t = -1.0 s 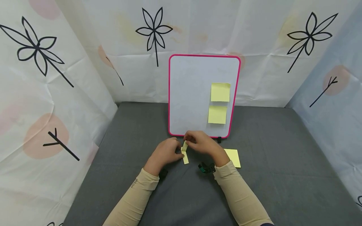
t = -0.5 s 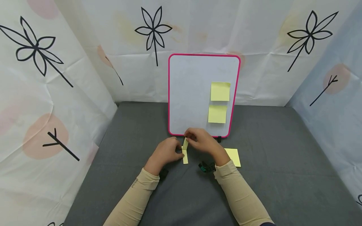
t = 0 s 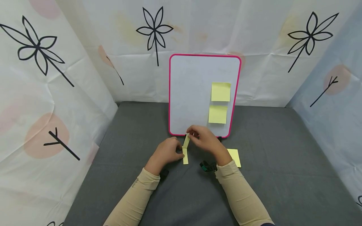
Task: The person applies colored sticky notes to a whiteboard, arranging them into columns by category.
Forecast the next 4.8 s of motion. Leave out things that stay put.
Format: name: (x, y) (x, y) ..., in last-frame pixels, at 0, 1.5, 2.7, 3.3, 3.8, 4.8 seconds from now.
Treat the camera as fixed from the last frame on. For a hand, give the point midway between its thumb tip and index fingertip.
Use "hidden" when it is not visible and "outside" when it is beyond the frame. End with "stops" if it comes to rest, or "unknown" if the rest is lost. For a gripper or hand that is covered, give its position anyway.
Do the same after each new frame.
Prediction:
narrow yellow sticky note: (187, 141) (194, 131) (197, 104) (196, 105) (195, 108) (197, 109)
left hand: (181, 155) (182, 154) (179, 154) (180, 154) (180, 154) (190, 119)
right hand: (187, 135) (197, 128) (200, 103) (199, 104) (197, 110) (197, 117)

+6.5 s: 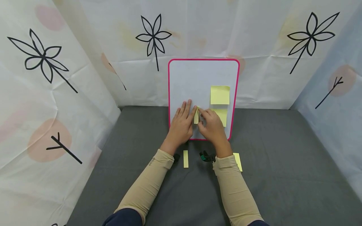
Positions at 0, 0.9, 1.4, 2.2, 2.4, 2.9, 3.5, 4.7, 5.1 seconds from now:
left hand: (194, 114) (193, 114) (193, 114) (193, 116) (193, 118) (191, 130) (187, 139) (183, 150) (184, 153)
right hand: (199, 115) (199, 114) (198, 114) (199, 114) (201, 116) (194, 129) (189, 136) (189, 147) (189, 150)

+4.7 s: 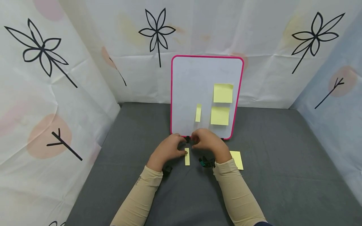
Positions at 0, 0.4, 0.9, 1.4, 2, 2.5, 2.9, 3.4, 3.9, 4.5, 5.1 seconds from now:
left hand: (185, 148) (186, 151) (187, 154) (186, 155) (186, 155) (186, 155) (186, 155) (186, 156) (186, 156) (186, 154) (186, 153)

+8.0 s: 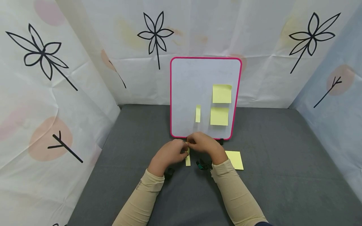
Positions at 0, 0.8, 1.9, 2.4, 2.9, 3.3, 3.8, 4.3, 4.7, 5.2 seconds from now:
narrow yellow sticky note: (188, 150) (188, 150) (188, 149) (188, 149) (188, 148) (188, 147) (189, 144) (189, 138) (189, 135) (190, 124)
right hand: (186, 147) (187, 147) (186, 147) (186, 147) (187, 147) (188, 145) (189, 141) (190, 138) (190, 136) (192, 127)

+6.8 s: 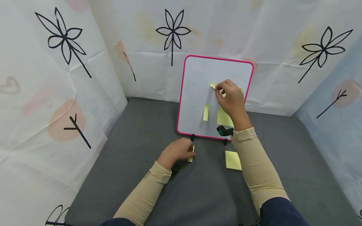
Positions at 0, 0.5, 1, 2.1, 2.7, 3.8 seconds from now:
left hand: (192, 157) (193, 156) (193, 155) (205, 107) (215, 92) unknown

